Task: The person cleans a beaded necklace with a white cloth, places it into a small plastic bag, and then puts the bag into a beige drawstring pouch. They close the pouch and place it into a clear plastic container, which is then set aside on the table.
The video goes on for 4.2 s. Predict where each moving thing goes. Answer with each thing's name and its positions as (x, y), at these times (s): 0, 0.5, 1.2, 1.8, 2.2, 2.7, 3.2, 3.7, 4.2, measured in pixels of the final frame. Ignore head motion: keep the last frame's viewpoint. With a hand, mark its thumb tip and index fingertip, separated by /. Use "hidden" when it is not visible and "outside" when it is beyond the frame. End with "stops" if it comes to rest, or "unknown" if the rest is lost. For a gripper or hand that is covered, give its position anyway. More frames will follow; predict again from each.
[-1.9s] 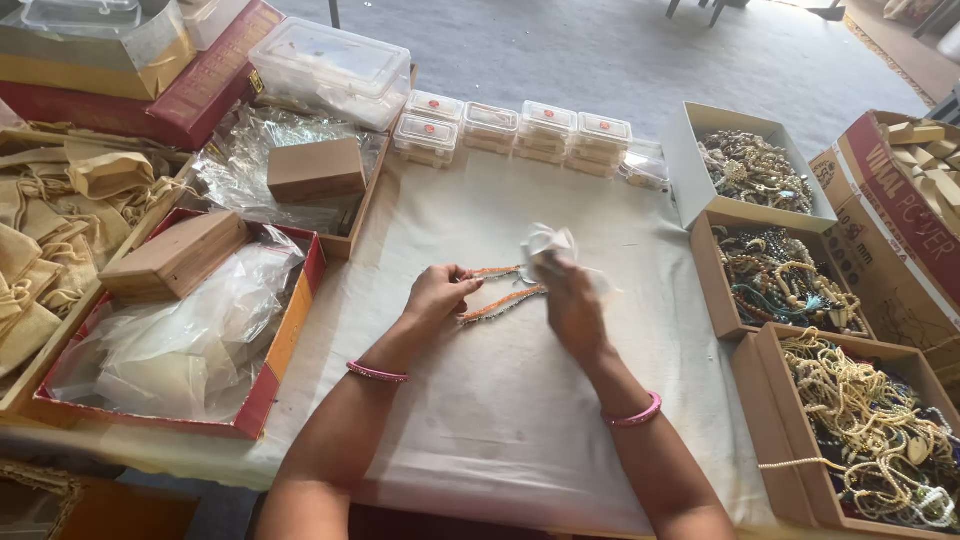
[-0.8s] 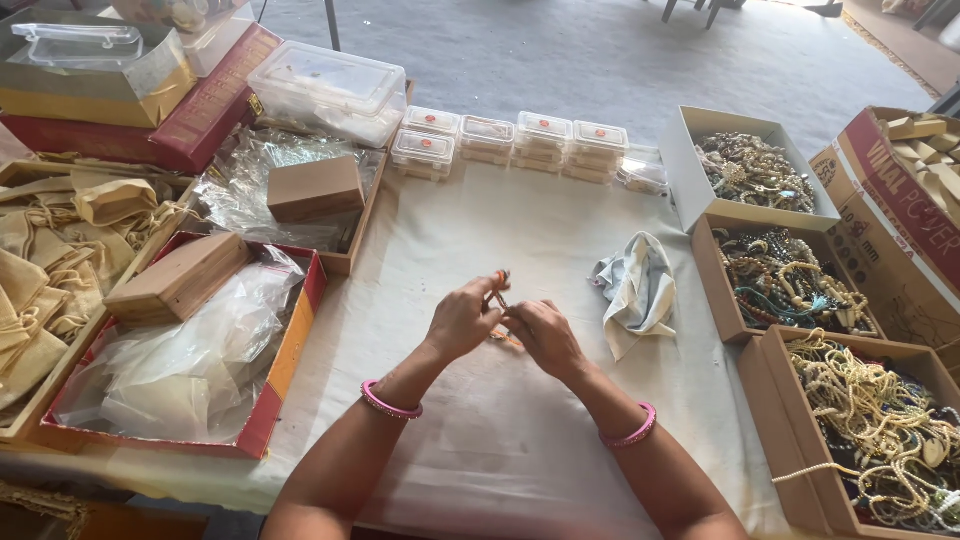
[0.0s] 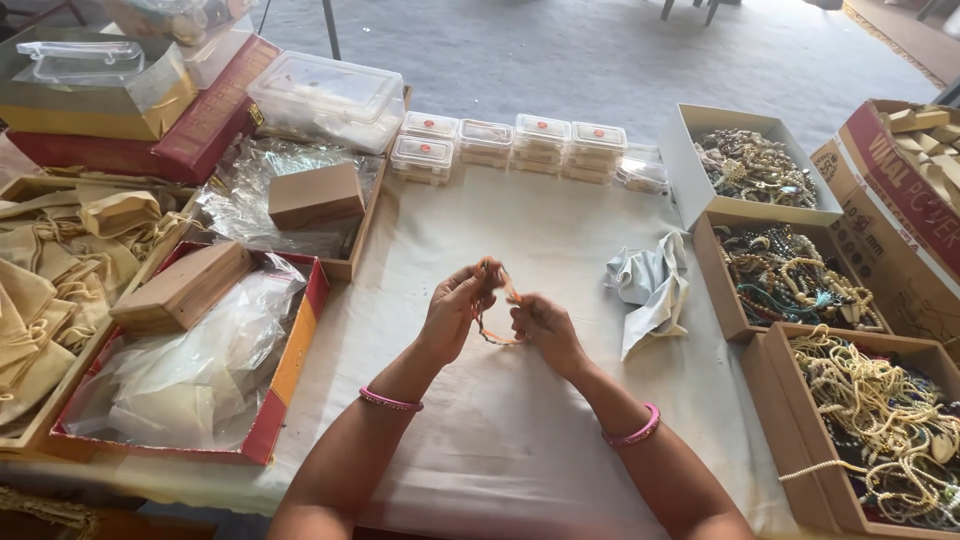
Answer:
orange beaded necklace: (499, 307) (518, 328) (506, 292) (512, 318) (514, 316) (507, 302) (513, 309) (519, 315) (522, 321)
left hand: (478, 273)/(496, 267) (516, 314)/(522, 319) (498, 317)/(505, 287) (511, 321)/(514, 324) (513, 318)/(516, 317) (506, 298)/(498, 296) (517, 324)/(514, 302) (390, 328)/(381, 317) (178, 381)/(159, 359)
right hand: (515, 314)/(509, 301) (529, 302)/(527, 304) (511, 326)/(508, 310) (523, 326)/(521, 302) (524, 323)/(529, 304) (536, 297)/(512, 292) (532, 293)/(507, 298) (535, 294)/(512, 298) (538, 301)/(518, 302)

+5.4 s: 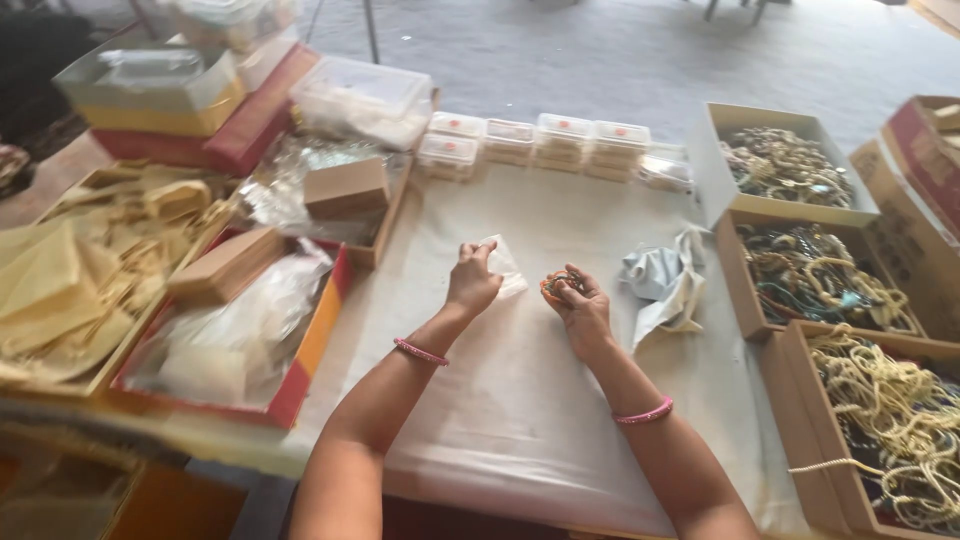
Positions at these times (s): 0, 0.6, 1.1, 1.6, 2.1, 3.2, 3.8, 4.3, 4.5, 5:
orange beaded necklace: (559, 287) (555, 292) (539, 304) (538, 310) (540, 302) (517, 291) (511, 313) (522, 306) (517, 302) (526, 296)
small clear plastic bag: (502, 267) (499, 265) (524, 292) (526, 310) (523, 307) (513, 295) (512, 304) (522, 294) (516, 296) (526, 295)
left hand: (498, 275)/(493, 244) (503, 291)/(513, 285) (525, 294)/(523, 274) (533, 341)/(545, 274) (536, 319)/(535, 282) (535, 306)/(523, 247) (518, 300)/(524, 247) (521, 283)/(524, 277) (516, 285)/(521, 281) (528, 297)/(525, 286)
right hand: (563, 284)/(565, 265) (563, 283)/(562, 268) (540, 290)/(535, 287) (535, 298)/(529, 296) (533, 299)/(530, 297) (523, 297)/(514, 280) (532, 298)/(533, 275) (536, 287)/(531, 284) (529, 296)/(528, 279) (532, 301)/(537, 277)

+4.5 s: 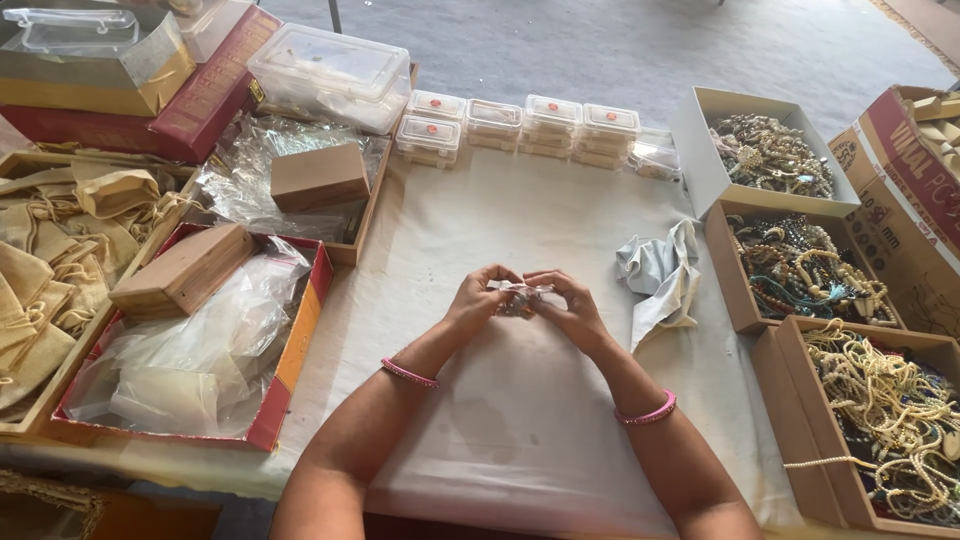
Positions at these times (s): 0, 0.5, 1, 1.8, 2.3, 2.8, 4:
orange beaded necklace: (518, 305) (527, 298) (543, 291) (545, 293) (559, 280) (573, 267) hidden
small clear plastic bag: (516, 299) (527, 297) (542, 288) (543, 289) (559, 276) (575, 263) hidden
beige drawstring pouch: hidden hidden outside outside (501, 263) (500, 274) (485, 271)
left hand: (515, 286)/(520, 282) (530, 300)/(525, 288) (412, 276)/(398, 260) outside (489, 263)/(474, 213) (521, 316)/(515, 305) (502, 298)/(510, 285)
right hand: (532, 299)/(530, 280) (533, 303)/(538, 277) (541, 290)/(536, 273) (549, 293)/(549, 275) (546, 285)/(543, 268) (580, 268)/(591, 248) (527, 313)/(516, 302)

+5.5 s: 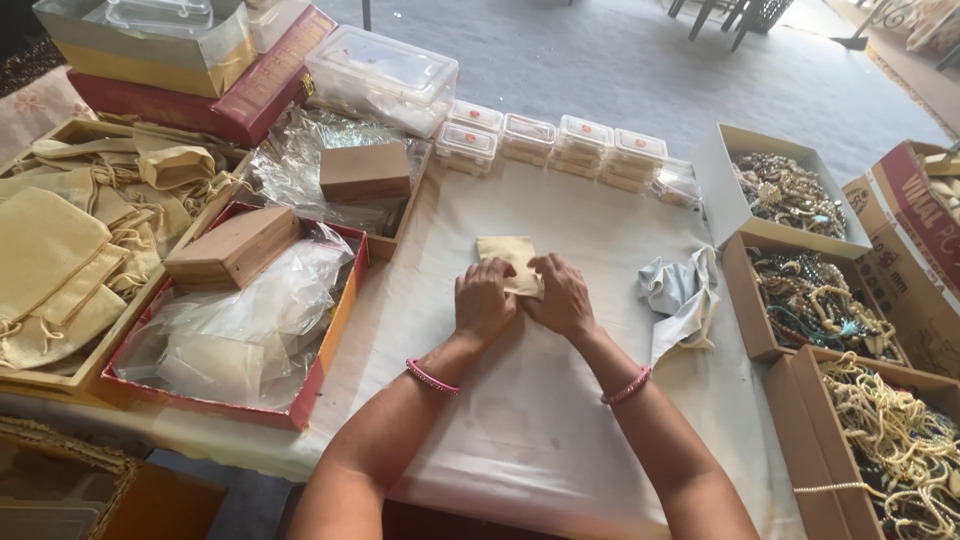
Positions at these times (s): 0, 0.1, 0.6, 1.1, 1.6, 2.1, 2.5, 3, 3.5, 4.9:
beige drawstring pouch: (510, 264) (507, 261) (505, 265) (506, 267) (508, 275) (519, 300) (530, 257) (512, 300) (510, 305) (512, 311)
left hand: (509, 285)/(514, 273) (509, 293)/(506, 271) (484, 296)/(495, 280) (488, 312)/(492, 302) (486, 283)/(491, 280) (514, 276)/(510, 269) (514, 257)/(510, 249) (510, 283)/(506, 272) (504, 286)/(507, 281) (516, 290)/(500, 288)
right hand: (524, 298)/(531, 263) (524, 293)/(533, 271) (547, 295)/(547, 279) (525, 301)/(528, 289) (534, 297)/(524, 286) (543, 284)/(541, 273) (549, 280)/(544, 267) (531, 303)/(524, 283) (527, 305)/(537, 277) (535, 288)/(535, 285)

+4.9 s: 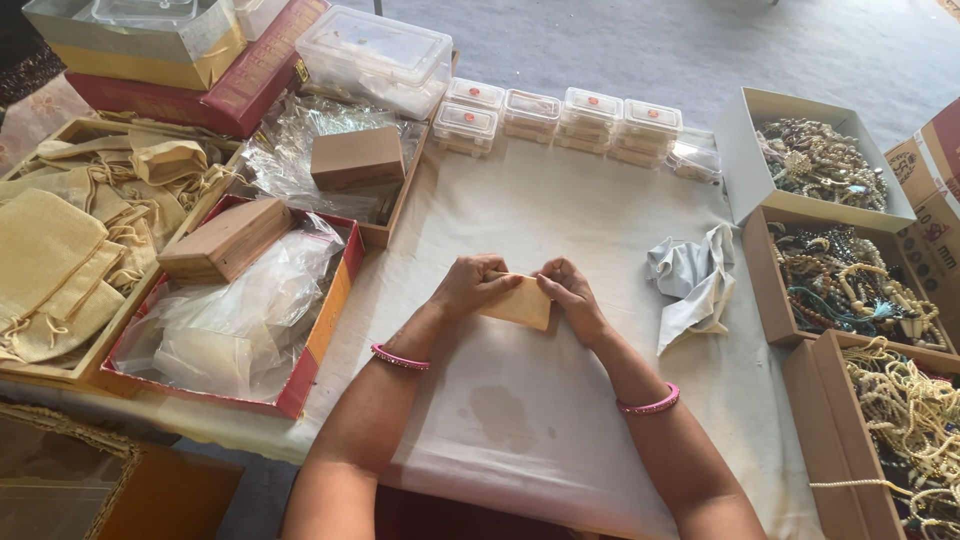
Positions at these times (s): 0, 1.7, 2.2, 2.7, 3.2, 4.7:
beige drawstring pouch: (518, 301) (546, 272) (543, 268) (552, 266) (578, 238) (543, 283)
small clear plastic container with red sticker: hidden hidden outside (446, 327) (534, 241) (556, 271)
left hand: (521, 279)/(505, 278) outside outside (451, 326)/(448, 261) (534, 254)/(517, 221) (550, 327)/(536, 261)
right hand: (542, 277)/(542, 274) (567, 285)/(555, 260) (566, 279)/(555, 265) (566, 276)/(557, 269) (560, 278)/(577, 259) (563, 299)/(553, 287)

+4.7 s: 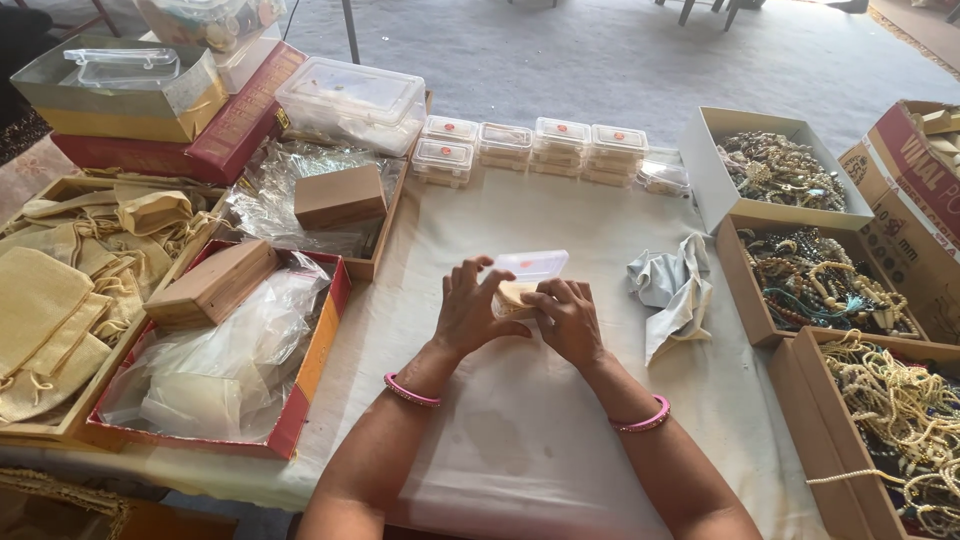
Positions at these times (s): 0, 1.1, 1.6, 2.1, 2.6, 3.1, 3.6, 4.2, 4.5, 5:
beige drawstring pouch: (518, 294) (532, 301) (536, 303) hidden hidden hidden hidden hidden hidden hidden
small clear plastic container with red sticker: (528, 282) (535, 291) (539, 296) (532, 295) (531, 293) (531, 290) (531, 296) (560, 229) (508, 122) (507, 120)
left hand: (528, 335)/(509, 274) (526, 332)/(517, 306) (535, 324)/(515, 292) (532, 339)/(524, 294) (526, 328)/(519, 275) (524, 312)/(516, 273) (525, 314)/(519, 279) (598, 387)/(585, 366) (608, 396)/(590, 376) (599, 347)/(618, 335)
right hand: (537, 308)/(526, 297) (526, 321)/(547, 308) (551, 304)/(576, 293) (566, 284)/(564, 303) (546, 292)/(545, 276) (532, 314)/(530, 282) (539, 310)/(536, 286) (570, 244)/(580, 224) (520, 138)/(528, 117) (510, 130)/(507, 122)

